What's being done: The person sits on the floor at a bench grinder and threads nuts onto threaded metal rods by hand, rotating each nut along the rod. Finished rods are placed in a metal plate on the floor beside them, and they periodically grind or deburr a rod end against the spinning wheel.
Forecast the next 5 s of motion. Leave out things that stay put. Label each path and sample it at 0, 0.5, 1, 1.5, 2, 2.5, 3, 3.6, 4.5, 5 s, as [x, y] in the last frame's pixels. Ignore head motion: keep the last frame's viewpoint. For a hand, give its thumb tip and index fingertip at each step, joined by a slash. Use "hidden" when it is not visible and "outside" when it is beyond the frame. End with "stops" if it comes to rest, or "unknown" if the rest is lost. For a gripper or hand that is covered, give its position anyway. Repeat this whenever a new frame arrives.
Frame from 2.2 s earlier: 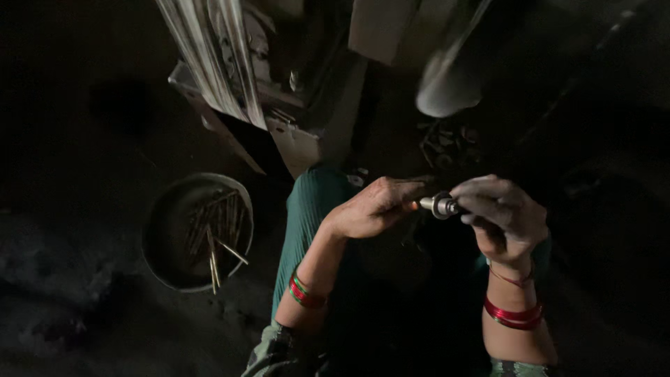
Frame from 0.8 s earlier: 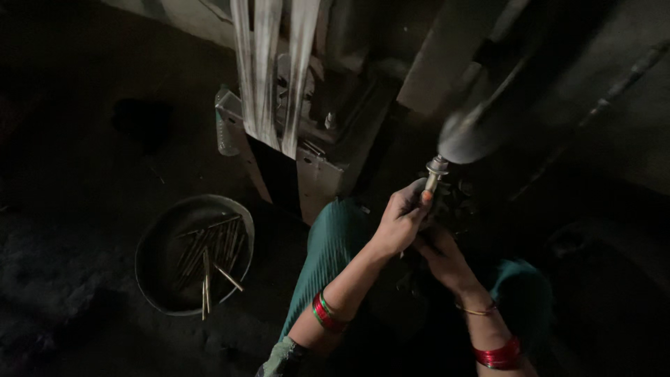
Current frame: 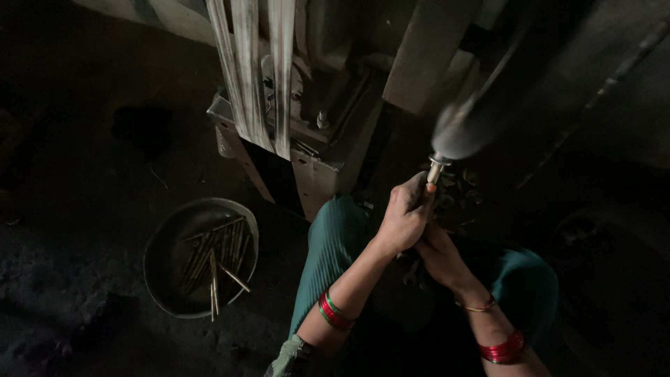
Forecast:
threaded metal rod: [431, 182] [422, 182] [425, 178] [426, 182] [424, 182] [421, 179] [422, 181] [428, 206] [456, 190] [444, 189]
metal nut: [442, 157] [430, 156] [432, 152] [433, 160] [431, 159] [428, 155] [429, 157] [434, 188] [434, 149] [432, 147]
left hand: [437, 183]/[436, 191] [425, 185]/[430, 187] [429, 177]/[429, 184] [428, 187]/[431, 187] [425, 190]/[429, 192] [424, 183]/[430, 183] [426, 186]/[431, 188] [431, 206]/[435, 207] [454, 186]/[466, 190] [442, 183]/[449, 193]
right hand: [413, 234]/[405, 213] [410, 234]/[399, 225] [410, 231]/[402, 223] [408, 237]/[400, 227] [407, 235]/[397, 229] [408, 234]/[400, 230] [407, 234]/[398, 227] [416, 243]/[412, 233] [459, 213]/[469, 221] [441, 217]/[449, 220]

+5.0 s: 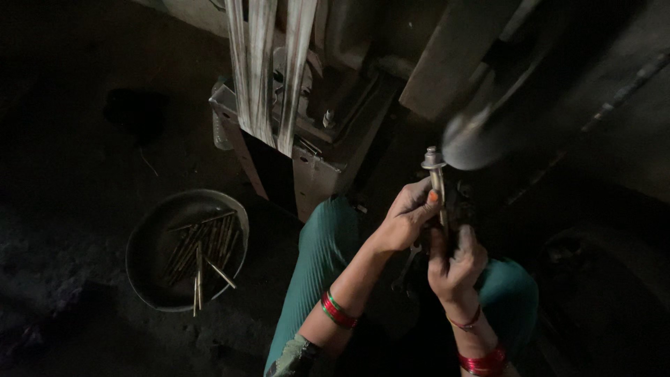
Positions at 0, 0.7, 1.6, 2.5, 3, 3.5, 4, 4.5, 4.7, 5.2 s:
threaded metal rod: [441, 199] [442, 200] [523, 201] [520, 194] [516, 193] [515, 194] [508, 191] [508, 192] [505, 192] [498, 191]
metal nut: [432, 156] [441, 156] [473, 172] [471, 169] [468, 167] [467, 167] [463, 166] [464, 165] [461, 164] [456, 161]
left hand: [440, 193]/[445, 204] [441, 192]/[445, 204] [520, 197]/[538, 210] [514, 189]/[530, 200] [511, 187]/[524, 203] [510, 187]/[525, 198] [506, 185]/[518, 200] [507, 186]/[515, 202] [506, 185]/[511, 201] [498, 183]/[503, 199]
right hand: [436, 226]/[443, 230] [434, 230]/[440, 232] [551, 224]/[581, 220] [542, 213]/[569, 211] [540, 210]/[558, 213] [537, 207]/[548, 213] [534, 206]/[538, 214] [535, 206]/[536, 226] [532, 204]/[532, 225] [528, 203]/[523, 233]

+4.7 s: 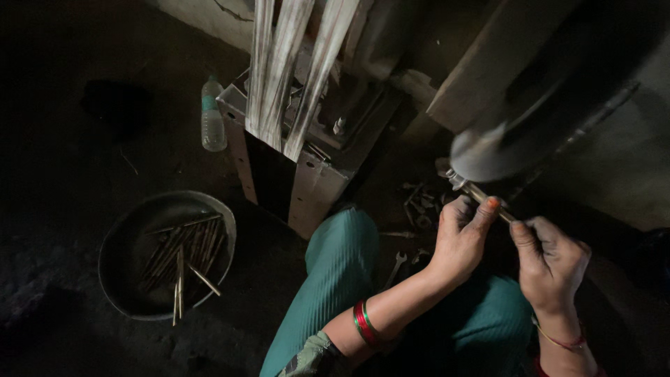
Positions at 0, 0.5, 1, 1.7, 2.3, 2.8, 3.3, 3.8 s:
threaded metal rod: [493, 205] [487, 205] [491, 211] [490, 209] [489, 210] [484, 287] [503, 332] [508, 347]
metal nut: [453, 177] [448, 175] [454, 175] [455, 175] [455, 178] [503, 281] [539, 359] outside
left hand: [496, 198]/[499, 215] [488, 196]/[492, 212] [493, 199]/[492, 216] [494, 200]/[492, 218] [495, 201]/[493, 217] [483, 295]/[482, 277] [481, 319]/[494, 304] [482, 341]/[497, 326]
right hand: [518, 218]/[517, 237] [515, 216]/[509, 245] [508, 225]/[518, 236] [505, 228]/[513, 240] [507, 229]/[512, 243] [575, 301]/[563, 282] outside/[563, 373] outside

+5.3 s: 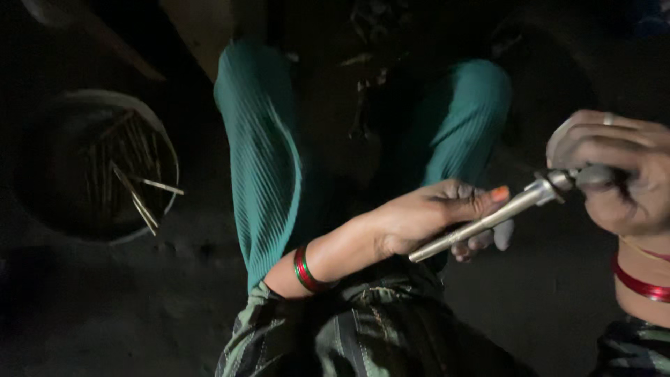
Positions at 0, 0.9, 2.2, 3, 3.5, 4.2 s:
threaded metal rod: [484, 222] [461, 209] [418, 204] [412, 170] [430, 48] outside
metal nut: [562, 180] [523, 158] [469, 159] hidden hidden hidden
left hand: [498, 191]/[499, 239] [468, 183]/[473, 215] [424, 176]/[421, 217] [416, 135]/[430, 168] [354, 85]/[371, 88] outside
right hand: [565, 193]/[556, 168] [530, 136]/[516, 145] [460, 166]/[468, 161] [455, 156]/[431, 131] [465, 55]/[478, 43] outside

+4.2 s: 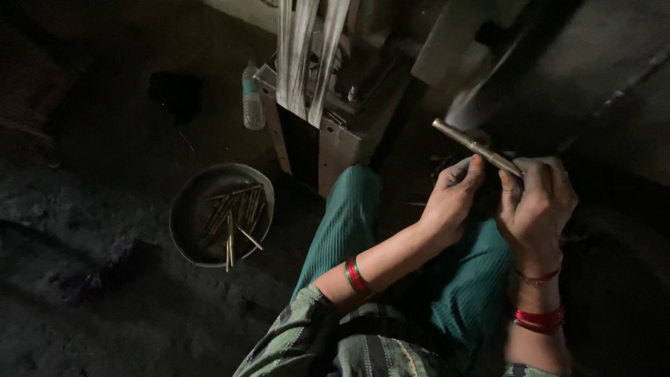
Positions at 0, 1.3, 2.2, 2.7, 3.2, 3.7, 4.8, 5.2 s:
threaded metal rod: [478, 149] [458, 150] [457, 152] [465, 157] [465, 145] [472, 155] [474, 163] [474, 165]
left hand: [476, 156]/[494, 169] [459, 152]/[478, 167] [463, 155]/[473, 172] [473, 158]/[479, 172] [477, 149]/[483, 162] [487, 157]/[490, 169] [494, 168]/[492, 185] [494, 168]/[490, 186]
right hand: [501, 165]/[515, 167] [492, 162]/[489, 179] [489, 166]/[490, 173] [509, 166]/[497, 181] [495, 161]/[499, 159] [518, 166]/[510, 184] [507, 193]/[502, 215] [518, 193]/[507, 192]

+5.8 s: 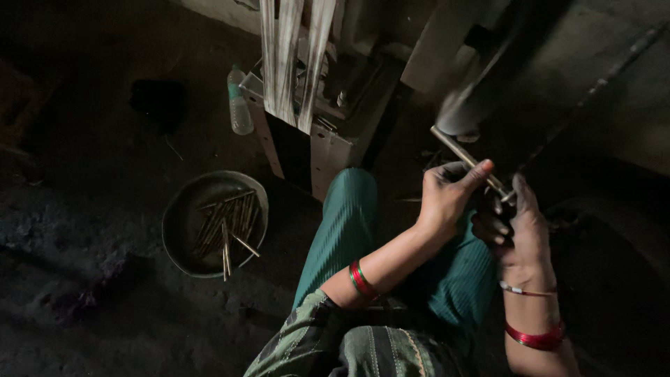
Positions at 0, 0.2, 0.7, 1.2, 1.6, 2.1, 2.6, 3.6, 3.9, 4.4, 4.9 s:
threaded metal rod: [472, 163] [463, 156] [471, 162] [469, 165] [473, 169] [465, 173] [250, 245] [248, 244] [248, 244] hidden hidden
left hand: [487, 164]/[487, 180] [478, 156]/[478, 175] [488, 164]/[485, 182] [489, 168]/[486, 183] [488, 171]/[486, 184] [481, 178]/[478, 192] [267, 232]/[267, 234] [297, 260]/[300, 252] [287, 233]/[296, 227] [267, 186]/[272, 188] [236, 185]/[233, 183]
right hand: [523, 181]/[501, 198] [511, 172]/[494, 201] [496, 194]/[503, 189] [518, 188]/[503, 198] [519, 190]/[500, 198] [506, 203]/[494, 214] [473, 209]/[483, 205] [429, 279]/[439, 266] [453, 276]/[461, 273] [499, 285]/[517, 279] [504, 295]/[514, 293]

